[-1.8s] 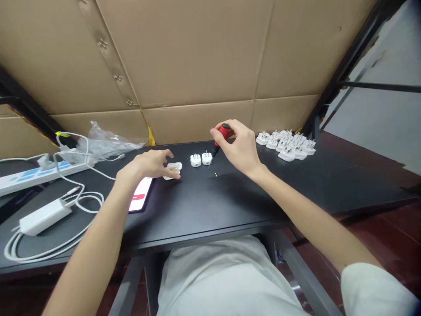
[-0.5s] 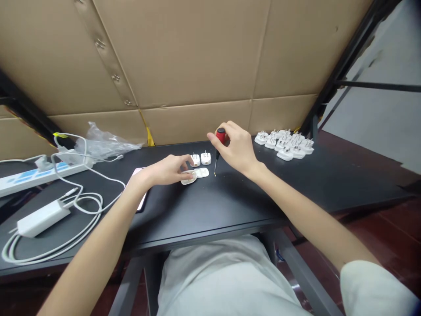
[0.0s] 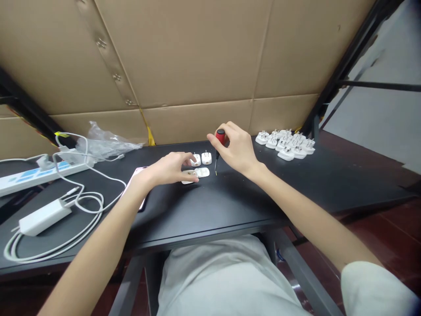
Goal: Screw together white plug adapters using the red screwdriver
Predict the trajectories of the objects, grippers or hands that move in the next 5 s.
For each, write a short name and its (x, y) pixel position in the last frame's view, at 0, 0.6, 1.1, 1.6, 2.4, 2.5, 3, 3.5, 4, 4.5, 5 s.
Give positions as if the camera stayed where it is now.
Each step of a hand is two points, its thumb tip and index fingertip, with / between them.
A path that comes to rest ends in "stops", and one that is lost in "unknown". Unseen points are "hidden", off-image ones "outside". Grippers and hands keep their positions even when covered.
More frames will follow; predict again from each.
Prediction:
white plug body with pins: (189, 180) hidden hidden (189, 177) (189, 177) (189, 177) (189, 177) (189, 177) (190, 175) (195, 165) (196, 159)
white plug cover: (203, 173) (207, 175) (204, 172) (196, 160) (196, 152) (196, 151) (196, 157) (193, 168) (191, 171) (195, 162) (195, 157)
left hand: (201, 180)/(195, 168) (208, 178)/(206, 175) (205, 177)/(205, 167) (199, 165)/(192, 161) (192, 158)/(192, 155) (193, 157)/(194, 154) (196, 166)/(189, 161) (196, 177)/(191, 167) (188, 181)/(196, 169) (200, 172)/(200, 168) (203, 165)/(197, 155)
right hand: (205, 135)/(218, 143) (206, 133)/(218, 142) (212, 127)/(224, 141) (203, 139)/(212, 146) (203, 141)/(210, 148) (203, 140)/(210, 147) (204, 139)/(211, 146) (204, 140)/(211, 147) (203, 140)/(211, 148) (202, 142)/(212, 147) (196, 160)/(211, 149)

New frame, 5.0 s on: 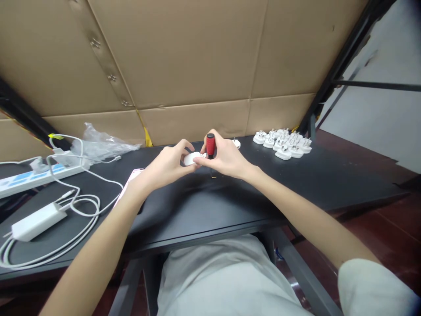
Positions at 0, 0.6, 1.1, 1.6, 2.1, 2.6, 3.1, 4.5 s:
red-handled screwdriver: (211, 150) (215, 149) (217, 147) (216, 147) (215, 149) (215, 150) (213, 152) (226, 136)
white plug body with pins: (193, 161) (193, 155) (193, 150) (193, 149) (193, 150) (193, 153) (193, 160) (200, 180)
white plug cover: (192, 158) (193, 152) (193, 148) (193, 147) (193, 149) (193, 153) (193, 164) hidden
small metal screw: (214, 177) hidden hidden hidden hidden hidden hidden (203, 165)
left hand: (201, 166)/(194, 156) (202, 163)/(187, 152) (201, 153)/(195, 150) (200, 145)/(194, 147) (197, 139)/(189, 154) (199, 143)/(193, 155) (200, 153)/(197, 160) (205, 165)/(203, 159)
right hand: (193, 161)/(208, 150) (193, 156)/(212, 149) (194, 152)/(214, 147) (195, 152)/(211, 146) (194, 155)/(213, 147) (194, 155)/(211, 149) (193, 154)/(210, 153) (236, 109)/(227, 121)

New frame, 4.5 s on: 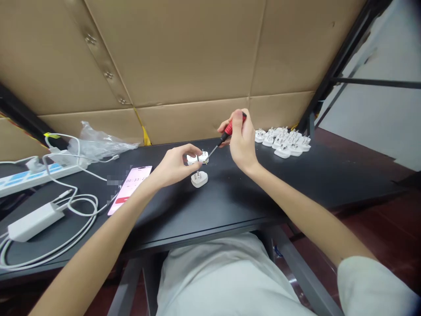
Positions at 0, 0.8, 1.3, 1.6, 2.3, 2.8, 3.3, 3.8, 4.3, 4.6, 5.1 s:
red-handled screwdriver: (226, 133) (227, 132) (227, 130) (225, 133) (211, 142) (209, 142) (209, 142) (206, 144) (199, 147) (198, 146) (196, 147)
left hand: (204, 164)/(202, 158) (206, 160)/(201, 154) (208, 165)/(202, 157) (207, 172)/(203, 159) (203, 189)/(201, 171) (203, 187)/(201, 172) (202, 187)/(200, 172) (201, 187)/(198, 172) (200, 188)/(201, 168) (199, 188)/(200, 167) (200, 188)/(202, 164)
right hand: (236, 106)/(227, 118) (244, 106)/(234, 120) (222, 115)/(226, 120) (219, 117)/(225, 124) (200, 135)/(209, 137) (197, 137)/(205, 136) (196, 137)/(203, 135) (191, 141)/(197, 130) (203, 137)/(187, 124) (189, 147)/(190, 132) (200, 141)/(190, 126)

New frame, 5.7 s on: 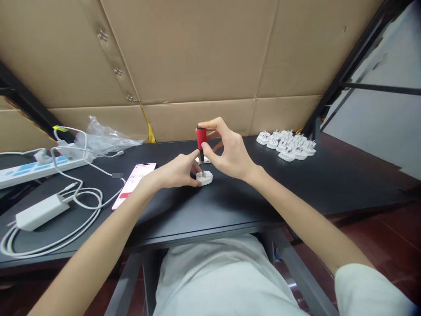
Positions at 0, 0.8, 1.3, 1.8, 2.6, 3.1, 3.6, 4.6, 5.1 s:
red-handled screwdriver: (202, 145) (213, 146) (202, 145) (201, 144) (202, 146) (195, 147) (195, 148) (227, 164) (225, 163)
white plug body with pins: (205, 177) (205, 177) (204, 177) (202, 178) (202, 174) (201, 175) (200, 176) (183, 161) (182, 160)
left hand: (202, 185)/(205, 165) (201, 185)/(204, 165) (202, 185)/(203, 174) (208, 183)/(201, 180) (206, 179)/(201, 174) (205, 180)/(200, 177) (203, 181)/(198, 178) (181, 166)/(185, 161) (188, 169)/(185, 148)
right hand: (203, 145)/(198, 130) (200, 138)/(210, 142) (203, 151)/(198, 148) (197, 155)/(205, 149) (197, 147)/(202, 139) (192, 158)/(205, 149) (192, 154)/(207, 151) (228, 173)/(227, 173) (224, 172)/(220, 165)

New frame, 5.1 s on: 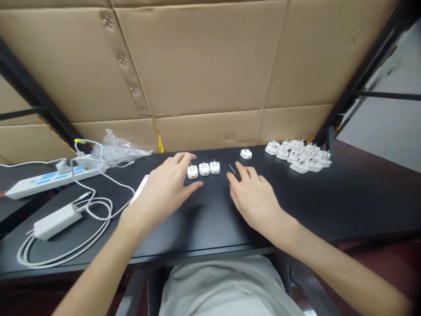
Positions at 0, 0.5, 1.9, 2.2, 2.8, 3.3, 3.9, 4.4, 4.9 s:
red-handled screwdriver: (237, 176) (247, 184) stops
left hand: (199, 182)/(196, 161) (195, 204)/(196, 188) (195, 206)/(199, 211) (185, 194)/(191, 190) (164, 192)/(175, 182) (185, 193)/(186, 178) (204, 208)/(200, 192) (202, 205)/(193, 187) (203, 205)/(183, 181)
right hand: (235, 185)/(231, 178) (214, 204)/(214, 185) (213, 210)/(216, 191) (213, 211)/(215, 191) (256, 182)/(235, 171) (242, 186)/(237, 169) (215, 210)/(216, 191) stops

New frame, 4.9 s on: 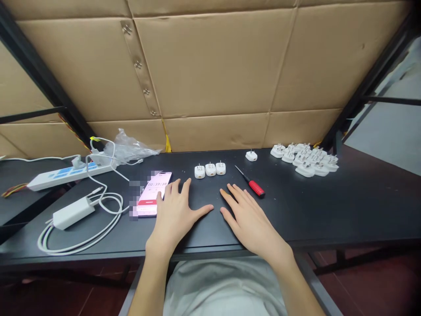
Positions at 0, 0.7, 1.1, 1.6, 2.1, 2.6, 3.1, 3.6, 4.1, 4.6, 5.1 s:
red-handled screwdriver: (253, 184) (253, 184) (253, 184) (252, 173) (243, 139) (228, 159) (223, 160) (222, 164) (224, 163) (221, 163) (226, 163)
white plug body with pins: (200, 171) (200, 171) (199, 171) (206, 183) (213, 186) (217, 188) stops
left hand: (209, 204)/(190, 180) (205, 192)/(199, 165) (199, 182)/(200, 160) (198, 193)/(200, 184) (212, 193)/(212, 182) (218, 195)/(211, 189) (213, 195)/(211, 192) stops
right hand: (222, 209)/(221, 191) (224, 205)/(214, 186) (240, 163)/(228, 155) (244, 168)/(242, 170) (231, 144)/(227, 151) (216, 163)/(220, 176) (213, 169)/(210, 159) (214, 173)/(216, 142) (216, 161)/(218, 139) (221, 159)/(212, 142) (215, 162)/(217, 154)

